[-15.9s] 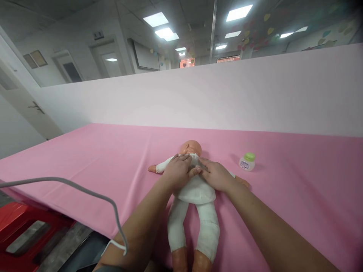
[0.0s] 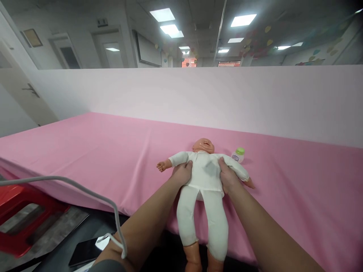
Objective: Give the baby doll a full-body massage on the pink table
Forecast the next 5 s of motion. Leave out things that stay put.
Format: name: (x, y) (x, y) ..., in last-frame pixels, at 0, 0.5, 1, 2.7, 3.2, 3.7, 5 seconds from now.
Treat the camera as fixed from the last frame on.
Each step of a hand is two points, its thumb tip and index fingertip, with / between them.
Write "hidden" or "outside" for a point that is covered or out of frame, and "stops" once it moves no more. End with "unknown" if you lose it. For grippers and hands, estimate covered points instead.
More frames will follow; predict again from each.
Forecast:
left hand: (191, 161)/(191, 168) (186, 168)/(185, 171) (192, 183)/(191, 175) (200, 140)/(197, 138) (202, 141)/(197, 138) (198, 141)/(195, 140) (198, 143)/(196, 139)

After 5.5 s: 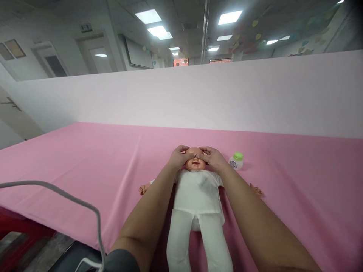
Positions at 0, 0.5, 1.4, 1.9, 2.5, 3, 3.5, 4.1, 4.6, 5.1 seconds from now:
right hand: (196, 155)/(198, 149) (200, 148)/(197, 147) (195, 150)/(196, 148) (200, 154)/(198, 147) (194, 153)/(197, 148) (199, 151)/(197, 147) (196, 155)/(197, 148) (197, 150)/(197, 149) (199, 155)/(198, 148) (194, 155)/(196, 150)

